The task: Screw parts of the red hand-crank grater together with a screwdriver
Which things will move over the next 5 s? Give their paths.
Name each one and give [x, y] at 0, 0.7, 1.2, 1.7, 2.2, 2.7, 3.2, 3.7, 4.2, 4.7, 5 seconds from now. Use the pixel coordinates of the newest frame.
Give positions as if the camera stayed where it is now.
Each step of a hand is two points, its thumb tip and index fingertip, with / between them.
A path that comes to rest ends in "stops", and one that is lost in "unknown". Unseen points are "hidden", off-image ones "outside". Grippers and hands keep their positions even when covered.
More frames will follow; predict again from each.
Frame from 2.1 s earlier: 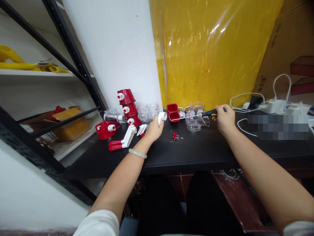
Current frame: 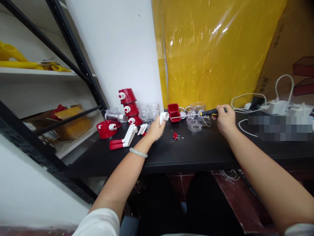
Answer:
right hand: [216, 105]/[218, 109] [214, 107]/[217, 108] [216, 103]/[211, 110] [210, 107]/[212, 109] [209, 110]/[213, 108] [209, 109]/[212, 109] [221, 106]/[222, 109] unknown

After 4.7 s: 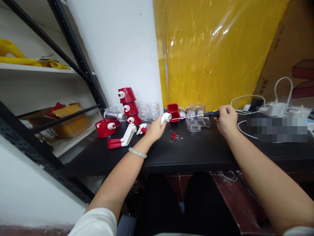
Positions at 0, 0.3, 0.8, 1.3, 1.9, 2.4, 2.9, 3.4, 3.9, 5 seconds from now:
black and yellow screwdriver: [204, 115] [205, 115] [204, 115] [204, 114] [204, 114] [202, 113] [200, 113] [197, 114] stops
white crank handle with red grip: [164, 119] [162, 119] [163, 118] [162, 118] [162, 119] [161, 118] [160, 117] [158, 117] stops
left hand: [166, 123]/[165, 120] [164, 122]/[163, 121] [165, 122]/[164, 121] [165, 122]/[163, 122] [165, 122]/[164, 122] [164, 121]/[163, 121] [162, 120]/[161, 120] [161, 119]/[159, 119] stops
right hand: [218, 106]/[220, 109] [221, 106]/[222, 110] [219, 106]/[221, 109] [220, 106]/[221, 109] [219, 106]/[221, 109] [217, 107]/[219, 106] [217, 105]/[217, 108] [214, 106]/[213, 110] [212, 106]/[211, 109] [207, 110]/[211, 110]

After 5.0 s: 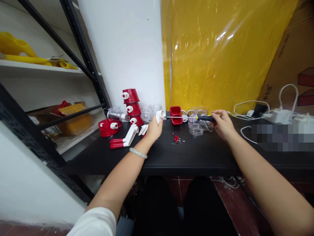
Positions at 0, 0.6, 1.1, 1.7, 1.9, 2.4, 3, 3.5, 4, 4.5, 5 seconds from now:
black and yellow screwdriver: [199, 118] [201, 117] [202, 123] [207, 115] [207, 114] [205, 114] [198, 115] [193, 116] [195, 116] [193, 114] [203, 110]
left hand: [162, 121]/[160, 120] [163, 122]/[162, 122] [163, 124]/[159, 120] [166, 120]/[164, 118] [167, 120]/[166, 120] [167, 121]/[166, 121] [162, 120]/[160, 119] [159, 120]/[157, 119] [162, 121]/[159, 119] [160, 119]/[158, 118] [164, 119]/[161, 120]
right hand: [211, 114]/[214, 114] [213, 113]/[218, 113] [212, 113]/[217, 115] [224, 107]/[226, 111] [224, 108]/[226, 110] [223, 108]/[225, 111] [217, 111]/[213, 113] [210, 115]/[207, 114] [217, 111]/[210, 114] [208, 116]/[210, 112] [220, 110]/[223, 104]

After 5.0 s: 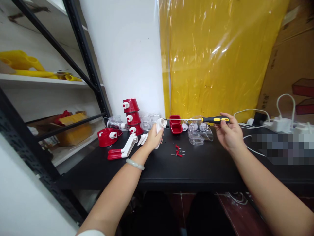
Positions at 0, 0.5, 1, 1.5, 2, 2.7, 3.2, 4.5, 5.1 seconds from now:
black and yellow screwdriver: [203, 120] [199, 122] [198, 122] [195, 125] stops
right hand: [220, 120]/[222, 114] [217, 121]/[218, 116] [215, 122]/[217, 117] [210, 125]/[208, 122] [208, 125]/[207, 121] [210, 125]/[211, 122] [210, 123]/[207, 125] [216, 121]/[210, 124] [219, 120]/[210, 121]

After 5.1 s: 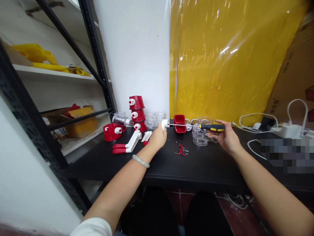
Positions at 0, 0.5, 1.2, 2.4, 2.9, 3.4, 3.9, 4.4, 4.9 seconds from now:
right hand: [226, 122]/[216, 122] [216, 128]/[222, 118] [219, 125]/[219, 119] [222, 125]/[226, 119] [220, 125]/[225, 121] [224, 125]/[229, 122] [220, 126]/[225, 122] [220, 126]/[225, 123] [219, 129]/[224, 122]

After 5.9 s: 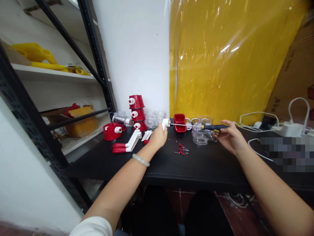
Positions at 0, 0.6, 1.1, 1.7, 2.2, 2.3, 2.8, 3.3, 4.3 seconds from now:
right hand: [219, 127]/[223, 122] [223, 123]/[222, 123] [224, 121]/[220, 124] [223, 121]/[219, 124] [227, 121]/[219, 125] [221, 123]/[221, 123] [222, 122]/[221, 123] [217, 125]/[220, 123] [218, 125]/[220, 124]

